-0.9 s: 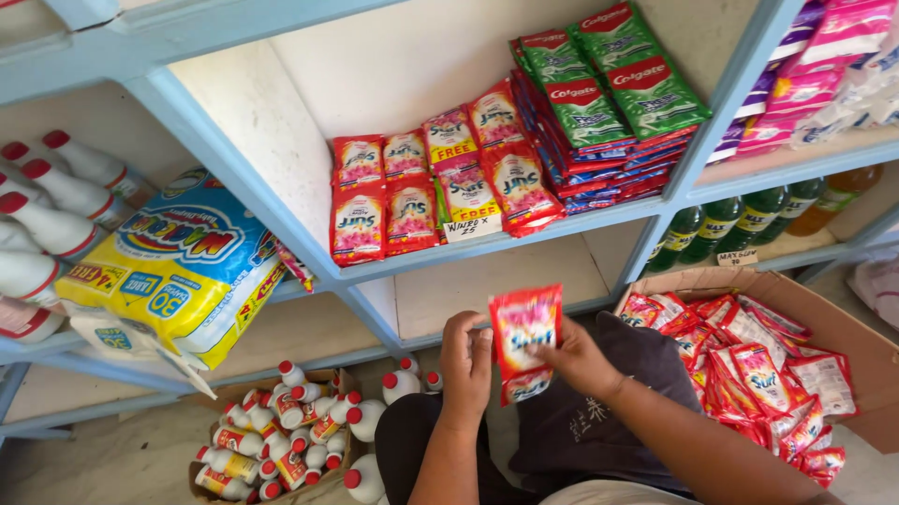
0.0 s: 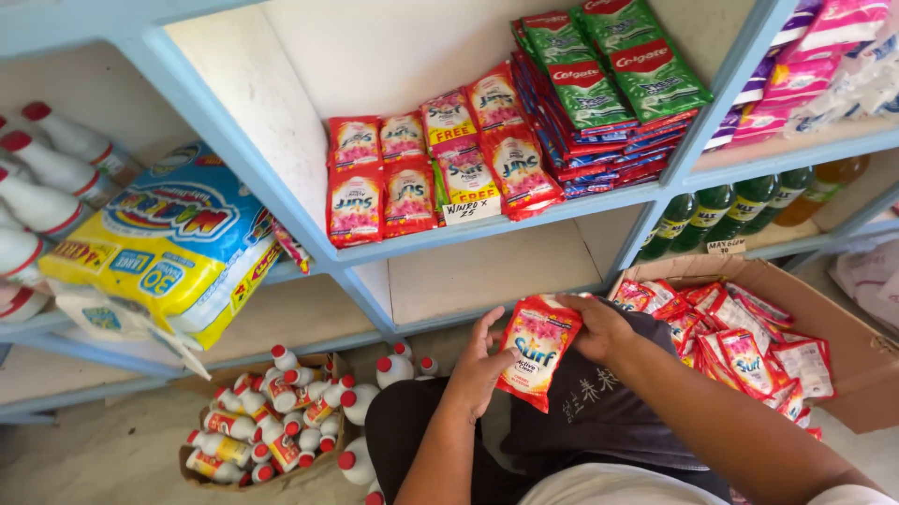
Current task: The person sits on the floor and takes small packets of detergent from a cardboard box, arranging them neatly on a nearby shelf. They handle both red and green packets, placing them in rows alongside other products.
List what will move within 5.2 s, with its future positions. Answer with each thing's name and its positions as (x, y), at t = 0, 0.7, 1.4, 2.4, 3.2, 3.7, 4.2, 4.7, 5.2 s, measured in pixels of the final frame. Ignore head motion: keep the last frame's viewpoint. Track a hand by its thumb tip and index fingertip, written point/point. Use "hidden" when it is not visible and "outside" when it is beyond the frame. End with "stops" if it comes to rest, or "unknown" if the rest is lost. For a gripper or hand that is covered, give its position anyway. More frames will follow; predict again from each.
red Surf detergent twin sachet: (537, 351) (473, 168) (385, 136) (390, 158) (548, 176) stops
left hand: (517, 356)/(503, 312) (474, 259)/(463, 240) (396, 212)/(384, 194) (408, 232)/(397, 202) (395, 248)/(397, 227) (482, 290)/(482, 282) (474, 302)/(476, 293) (502, 316)/(506, 306) (510, 325)/(515, 315)
right hand: (559, 295)/(551, 290) (470, 147)/(471, 111) (384, 110)/(383, 84) (376, 163)/(372, 129) (638, 252)/(629, 223) (786, 404)/(787, 396) (730, 459)/(724, 443) (674, 452)/(665, 424) (676, 452)/(666, 425)

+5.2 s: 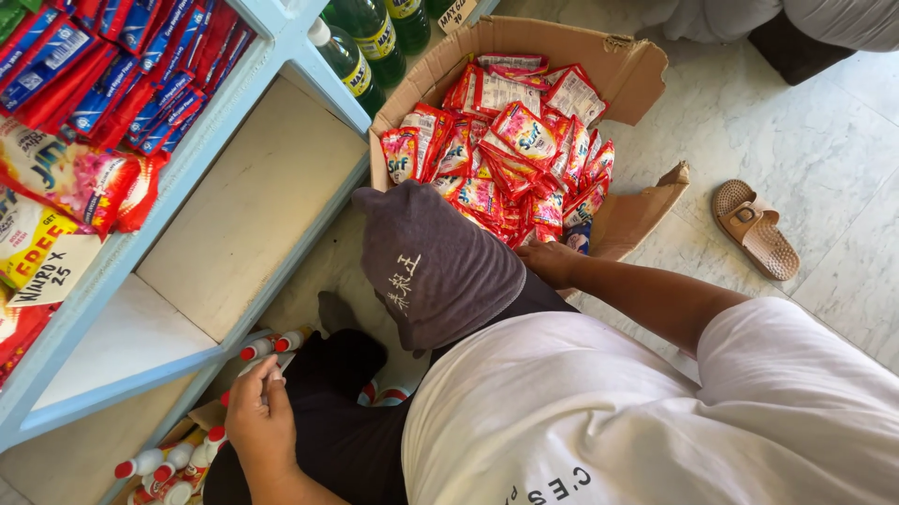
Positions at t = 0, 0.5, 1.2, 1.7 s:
red Surf detergent twin sachet: (543, 258) (539, 257) (402, 104) (214, 390)
left hand: (276, 372)/(272, 358) (278, 376)/(274, 359) (277, 382)/(273, 363) (296, 403)/(272, 380)
right hand: (529, 283)/(511, 265) (542, 266)/(536, 260) (413, 99)/(402, 75) (104, 389)/(94, 380)

